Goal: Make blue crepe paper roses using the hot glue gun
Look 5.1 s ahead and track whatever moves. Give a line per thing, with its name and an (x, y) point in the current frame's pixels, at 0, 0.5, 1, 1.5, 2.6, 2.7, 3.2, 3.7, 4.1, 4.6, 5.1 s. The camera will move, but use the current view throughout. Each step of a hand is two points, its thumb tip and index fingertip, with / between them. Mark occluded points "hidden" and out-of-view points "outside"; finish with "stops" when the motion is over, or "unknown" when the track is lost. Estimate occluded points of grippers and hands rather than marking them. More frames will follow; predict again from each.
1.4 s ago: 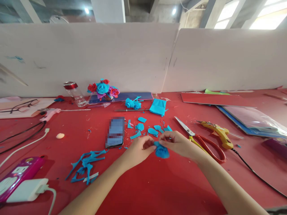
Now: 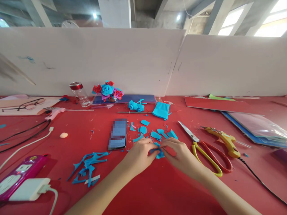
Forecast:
blue crepe paper rose on a wire stem: (158, 152) (155, 150) (155, 148) (155, 149) (154, 150) (154, 150) (154, 150) (156, 152) (157, 151) (156, 149) (157, 144)
left hand: (159, 151)/(161, 152) (155, 147)/(156, 149) (151, 146)/(155, 147) (150, 146)/(153, 147) (149, 146)/(154, 150) (149, 146)/(154, 149) (147, 147)/(152, 149) (150, 146)/(153, 150) (153, 144)/(154, 149) (154, 140)/(154, 144) (152, 137)/(153, 135)
right hand: (163, 149)/(160, 151) (158, 145)/(155, 148) (157, 145)/(155, 146) (158, 146)/(156, 146) (160, 147)/(155, 147) (159, 146)/(155, 148) (160, 148)/(157, 148) (157, 145)/(159, 150) (159, 143)/(161, 149) (159, 143)/(161, 146) (163, 140)/(163, 143)

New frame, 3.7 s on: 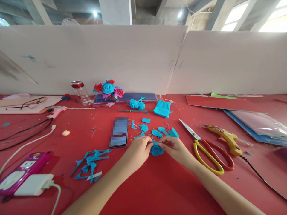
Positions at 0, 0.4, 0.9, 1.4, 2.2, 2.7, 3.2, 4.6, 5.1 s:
blue crepe paper rose on a wire stem: (157, 149) (158, 149) (157, 147) (158, 142) (158, 135) (157, 136) (157, 140) (157, 147) (158, 147)
left hand: (151, 143)/(154, 148) (154, 142)/(155, 147) (155, 138)/(155, 142) (153, 135)/(154, 133) (153, 137)/(155, 135) (153, 135)/(152, 136) (152, 136)/(154, 139) (154, 147)/(158, 141) (154, 146)/(158, 146)
right hand: (158, 143)/(160, 147) (160, 141)/(162, 147) (160, 141)/(162, 143) (164, 138)/(165, 141) (164, 139)/(167, 141) (160, 144)/(164, 145) (165, 139)/(163, 137) (162, 146)/(158, 147) (162, 145)/(158, 146)

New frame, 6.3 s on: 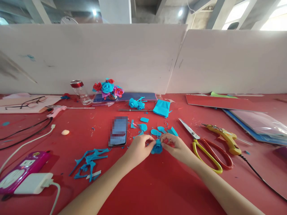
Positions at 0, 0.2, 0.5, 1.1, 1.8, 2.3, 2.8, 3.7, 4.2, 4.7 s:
left hand: (155, 142)/(156, 145) (156, 141)/(157, 144) (156, 141)/(156, 143) (153, 135)/(153, 134) (155, 138)/(157, 138) (155, 140)/(156, 143) (155, 139)/(154, 136) (153, 140)/(153, 135) (156, 142)/(157, 140) (156, 144)/(157, 140)
right hand: (162, 143)/(162, 145) (161, 143)/(162, 145) (160, 143)/(163, 145) (162, 140)/(163, 141) (160, 140)/(158, 140) (157, 144)/(159, 147) (160, 139)/(161, 143) (163, 138)/(164, 142) (160, 143)/(160, 144) (159, 152)/(156, 149)

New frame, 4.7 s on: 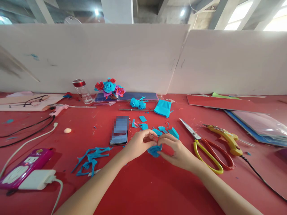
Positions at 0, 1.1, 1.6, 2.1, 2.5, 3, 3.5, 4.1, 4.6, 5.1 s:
blue crepe paper rose on a wire stem: (155, 150) (156, 141) (154, 143) (155, 143) (157, 146) (157, 146) (157, 146) (156, 147) (156, 149) (156, 149)
left hand: (157, 143)/(158, 139) (151, 139)/(153, 143) (152, 146)/(153, 142) (150, 145)/(149, 144) (153, 142)/(155, 142) (153, 143)/(154, 144) (153, 143)/(154, 145) (155, 142)/(156, 144) stops
right hand: (160, 151)/(157, 148) (162, 140)/(163, 141) (161, 145)/(159, 147) (160, 144)/(157, 145) (161, 143)/(158, 144) (161, 143)/(158, 144) (161, 144)/(160, 146) (161, 144)/(160, 146) (159, 143)/(159, 146) (158, 143)/(160, 146)

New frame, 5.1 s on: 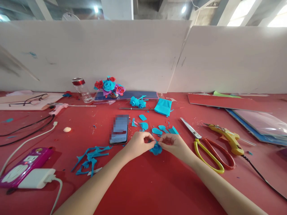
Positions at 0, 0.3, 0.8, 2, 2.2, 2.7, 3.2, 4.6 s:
blue crepe paper rose on a wire stem: (156, 149) (157, 148) (157, 149) (158, 144) (157, 144) (158, 147) (159, 149) (159, 138)
left hand: (155, 142)/(155, 144) (155, 141)/(154, 143) (155, 142)/(154, 142) (157, 138)/(158, 137) (157, 138)/(159, 137) (159, 140)/(161, 142) (160, 142)/(160, 144) (157, 135)/(156, 138)
right hand: (158, 142)/(160, 145) (160, 139)/(162, 141) (161, 143)/(161, 139) (165, 142)/(161, 141) (165, 142)/(160, 141) (162, 142)/(161, 144) (160, 141)/(162, 145) (166, 140)/(164, 137)

